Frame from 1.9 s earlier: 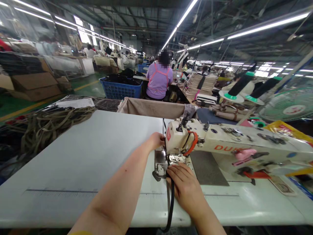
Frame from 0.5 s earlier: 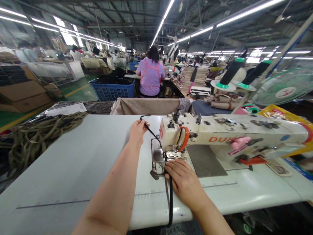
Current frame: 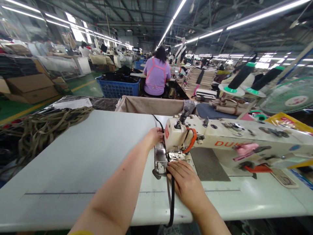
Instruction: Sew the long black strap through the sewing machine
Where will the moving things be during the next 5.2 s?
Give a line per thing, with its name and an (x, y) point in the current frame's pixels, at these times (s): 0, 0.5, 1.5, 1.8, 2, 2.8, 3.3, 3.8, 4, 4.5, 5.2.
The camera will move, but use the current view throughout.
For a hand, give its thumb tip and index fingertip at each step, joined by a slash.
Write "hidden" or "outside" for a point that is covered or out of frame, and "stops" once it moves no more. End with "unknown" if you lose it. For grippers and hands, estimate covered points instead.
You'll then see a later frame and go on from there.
long black strap: (169, 163) (168, 156) (165, 149) (167, 153) (167, 154) (162, 146) (158, 144) (157, 137) (158, 135) (162, 136) (161, 143)
left hand: (169, 134)/(165, 133) (159, 123)/(156, 122) (136, 113)/(134, 113) (149, 121)/(148, 120) (152, 121)/(151, 120) (124, 110)/(123, 109) (110, 109)/(109, 109) (129, 115)/(122, 116) (147, 121)/(146, 118) (156, 130)/(156, 130) (141, 119)/(142, 121)

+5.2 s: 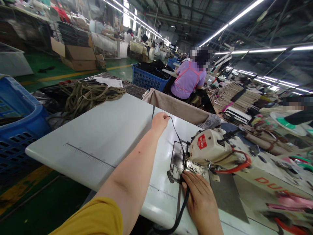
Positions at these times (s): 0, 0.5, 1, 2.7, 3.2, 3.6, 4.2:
long black strap: (183, 149) (181, 148) (181, 146) (184, 155) (183, 152) (183, 145) (187, 149)
left hand: (169, 118)/(169, 120) (159, 111)/(159, 114) (150, 108)/(152, 110) (169, 119)/(169, 120) (159, 113)/(160, 113) (153, 114)/(152, 108) (182, 140)/(182, 135)

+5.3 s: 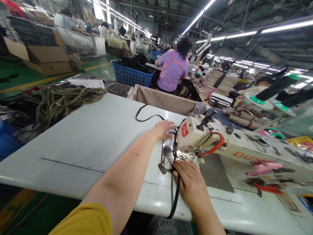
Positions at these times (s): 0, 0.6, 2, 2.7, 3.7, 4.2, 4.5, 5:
long black strap: (175, 138) (171, 136) (171, 141) (171, 137) (167, 130) (174, 133) (173, 130) (166, 133)
left hand: (172, 135)/(176, 128) (163, 125)/(162, 122) (164, 126)/(164, 126) (157, 115)/(157, 119) (143, 113)/(141, 105) (171, 134)/(174, 131) (167, 129)/(166, 128) (152, 114)/(151, 114)

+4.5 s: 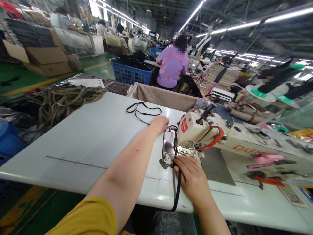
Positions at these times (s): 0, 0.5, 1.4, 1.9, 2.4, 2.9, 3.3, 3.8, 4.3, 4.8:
long black strap: (173, 127) (167, 130) (163, 131) (159, 131) (170, 127) (166, 127) (163, 126) (161, 126) (159, 127) (157, 126)
left hand: (168, 126)/(166, 124) (152, 111)/(151, 111) (129, 103)/(130, 105) (129, 106)/(124, 101) (167, 128)/(168, 127) (158, 114)/(158, 114) (149, 108)/(149, 109) (139, 103)/(139, 105) (124, 104)/(126, 104) (126, 104)/(126, 101)

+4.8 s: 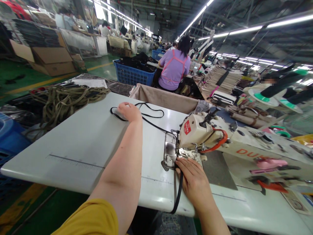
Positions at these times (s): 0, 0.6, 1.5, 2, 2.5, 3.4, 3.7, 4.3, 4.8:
long black strap: (159, 128) (168, 125) (161, 126) (158, 127) (155, 128) (166, 121) (162, 123) (158, 123) (156, 126)
left hand: (129, 105)/(129, 102) (165, 124)/(164, 124) (141, 105)/(142, 106) unknown

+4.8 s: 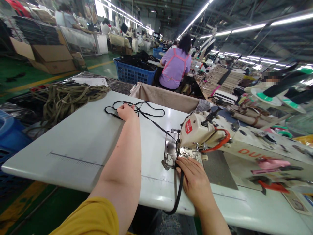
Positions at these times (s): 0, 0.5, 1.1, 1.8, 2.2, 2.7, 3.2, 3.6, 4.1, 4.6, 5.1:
long black strap: (156, 125) (154, 125) (166, 124) (161, 121) (157, 120) (155, 123) (149, 125) (145, 121) (166, 116) (162, 117) (158, 118)
left hand: (124, 104)/(125, 103) (129, 105)/(129, 100) (164, 123)/(164, 123) (150, 106)/(149, 107) (140, 103)/(141, 104) (127, 102)/(128, 103) (118, 107)/(117, 103) (167, 117)/(168, 115) (159, 114)/(158, 116) (150, 106)/(149, 108) (139, 102)/(139, 104)

